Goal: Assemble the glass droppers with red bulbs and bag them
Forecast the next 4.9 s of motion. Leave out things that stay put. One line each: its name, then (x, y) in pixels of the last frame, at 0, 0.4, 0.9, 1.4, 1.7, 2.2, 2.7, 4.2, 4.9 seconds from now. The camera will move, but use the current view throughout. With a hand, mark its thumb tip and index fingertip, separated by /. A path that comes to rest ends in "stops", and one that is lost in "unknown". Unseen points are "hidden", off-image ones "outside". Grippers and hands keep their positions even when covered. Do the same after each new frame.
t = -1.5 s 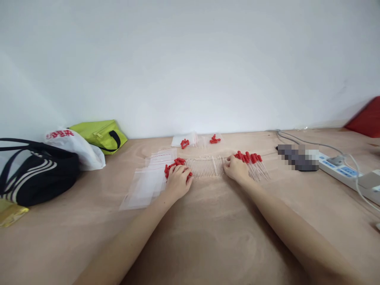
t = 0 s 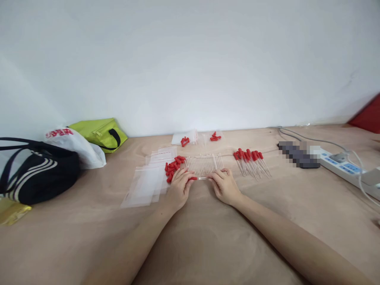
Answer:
red rubber bulb: (193, 179) (193, 180) (194, 184) (194, 187) (194, 188) (195, 184) (233, 154) hidden (232, 155)
clear glass dropper tube: (204, 178) (205, 179) (205, 184) (205, 185) (204, 186) (206, 182) (239, 163) hidden (239, 168)
red rubber bulb: hidden hidden hidden hidden hidden hidden hidden (182, 155) (191, 183)
clear glass dropper tube: hidden hidden hidden hidden hidden hidden hidden (224, 162) (210, 176)
left hand: (192, 180)/(196, 179) (193, 181)/(196, 181) (196, 185)/(197, 186) (198, 188)/(199, 188) (198, 188)/(199, 189) (198, 185)/(199, 181) (194, 185)/(196, 181) (182, 159)/(183, 159) (196, 183)/(195, 185)
right hand: (212, 181)/(206, 179) (212, 181)/(206, 180) (210, 184)/(203, 183) (211, 186)/(203, 186) (208, 187)/(202, 188) (210, 181)/(207, 182) (238, 161)/(238, 161) (223, 159)/(226, 164) (216, 181)/(209, 177)

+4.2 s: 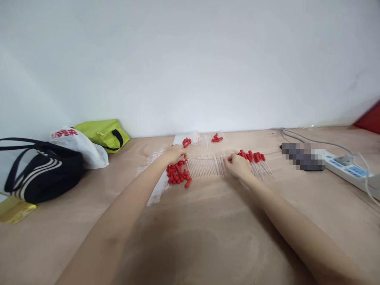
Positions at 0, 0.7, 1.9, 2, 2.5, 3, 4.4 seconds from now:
red rubber bulb: (184, 156) (192, 185) (200, 186) (200, 187) (201, 190) (200, 192) (235, 156)
clear glass dropper tube: (226, 164) (212, 177) (209, 187) (209, 188) (209, 189) (208, 191) (240, 165)
left hand: (183, 160)/(185, 160) (198, 185)/(196, 186) (201, 188)/(203, 186) (202, 189)/(203, 188) (202, 191)/(202, 192) (203, 192)/(202, 195) (197, 188)/(199, 187)
right hand: (225, 160)/(227, 165) (217, 182)/(211, 178) (214, 188)/(208, 187) (214, 188)/(208, 187) (214, 188)/(211, 190) (212, 190)/(210, 193) (241, 162)/(242, 163)

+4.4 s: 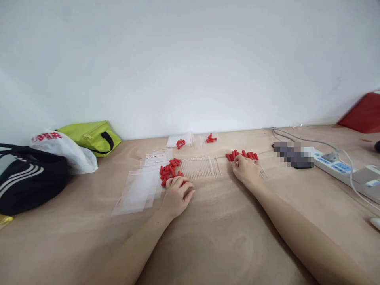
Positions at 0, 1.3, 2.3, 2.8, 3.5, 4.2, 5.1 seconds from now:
red rubber bulb: hidden (194, 190) (192, 189) (193, 188) (194, 196) (192, 199) (195, 195)
clear glass dropper tube: (218, 167) (220, 166) (206, 184) (204, 187) (204, 193) (203, 196) (202, 193)
left hand: (192, 190)/(194, 189) (193, 191)/(191, 191) (195, 190)/(194, 190) (194, 188)/(197, 188) (197, 195)/(197, 197) (198, 198)/(195, 200) (197, 196)/(199, 194)
right hand: (236, 162)/(236, 164) (224, 165)/(226, 168) (212, 186)/(211, 188) (210, 188)/(210, 191) (209, 192)/(210, 196) (205, 195)/(206, 199) (205, 193)/(206, 194)

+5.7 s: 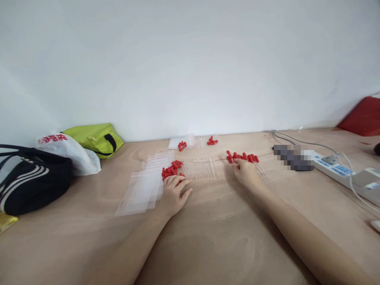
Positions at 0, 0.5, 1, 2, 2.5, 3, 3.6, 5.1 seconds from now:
red rubber bulb: hidden hidden hidden (177, 177) (199, 190) (197, 190) (198, 188) (198, 197)
clear glass dropper tube: hidden hidden (216, 169) (215, 167) (223, 170) (209, 186) (207, 188) (206, 196)
left hand: (190, 188)/(191, 183) (190, 189)/(192, 187) (189, 188)/(191, 187) (181, 177)/(179, 179) (195, 193)/(196, 194) (199, 191)/(201, 192) (198, 190)/(203, 187) (202, 197)/(203, 198)
right hand: (234, 165)/(232, 166) (235, 164)/(238, 163) (232, 164)/(237, 163) (216, 167)/(217, 165) (225, 172)/(221, 172) (215, 189)/(210, 188) (213, 191)/(207, 190) (208, 195)/(204, 198)

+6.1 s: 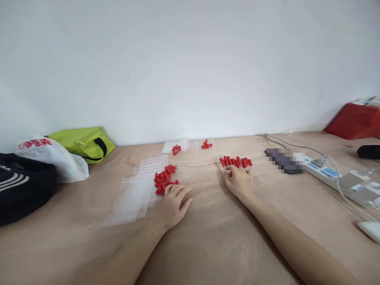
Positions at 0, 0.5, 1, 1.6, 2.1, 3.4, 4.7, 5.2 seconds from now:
red rubber bulb: hidden hidden (175, 185) (177, 183) (191, 203) (191, 201) (207, 170) (218, 162)
clear glass dropper tube: hidden hidden (213, 173) (213, 177) (204, 190) (199, 199) (214, 179) (222, 170)
left hand: (189, 199)/(193, 191) (189, 199)/(192, 199) (181, 189)/(175, 187) (176, 185)/(175, 186) (196, 209)/(194, 198) (192, 202)/(194, 204) (187, 199)/(191, 188) (190, 201)/(193, 202)
right hand: (228, 172)/(227, 171) (223, 170)/(223, 171) (221, 171)/(222, 172) (216, 177)/(218, 180) (211, 190)/(209, 193) (206, 198)/(201, 201) (217, 180)/(214, 180) (221, 169)/(220, 169)

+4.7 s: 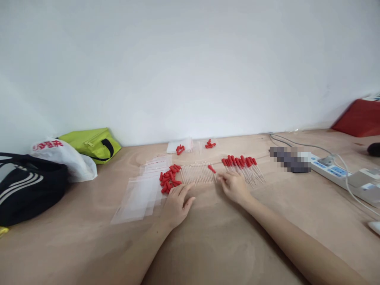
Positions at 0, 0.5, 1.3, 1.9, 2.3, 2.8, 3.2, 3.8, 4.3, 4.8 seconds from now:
red rubber bulb: (211, 169) (222, 161) stops
clear glass dropper tube: (218, 177) (226, 169) (226, 171) stops
red rubber bulb: hidden hidden hidden (172, 167) (179, 179) (191, 198) (191, 194) (195, 197) (194, 200) (195, 200)
clear glass dropper tube: hidden hidden (211, 171) (214, 172) (212, 182) (206, 189) (203, 193) (203, 195) (203, 197) (203, 200)
left hand: (192, 197)/(195, 186) (195, 199)/(197, 200) (175, 174)/(176, 176) (172, 163)/(169, 169) (194, 192)/(189, 195) (195, 199)/(196, 199) (193, 197)/(195, 191) (196, 198)/(198, 200) (198, 201)/(197, 203) (198, 200)/(198, 202)
right hand: (221, 179)/(218, 178) (225, 168)/(224, 167) (215, 170)/(215, 173) (216, 175)/(219, 178) (216, 184)/(216, 187) (213, 192)/(205, 189) (211, 194)/(205, 193) (211, 195)/(203, 194) (210, 196)/(206, 199) (206, 198)/(204, 201)

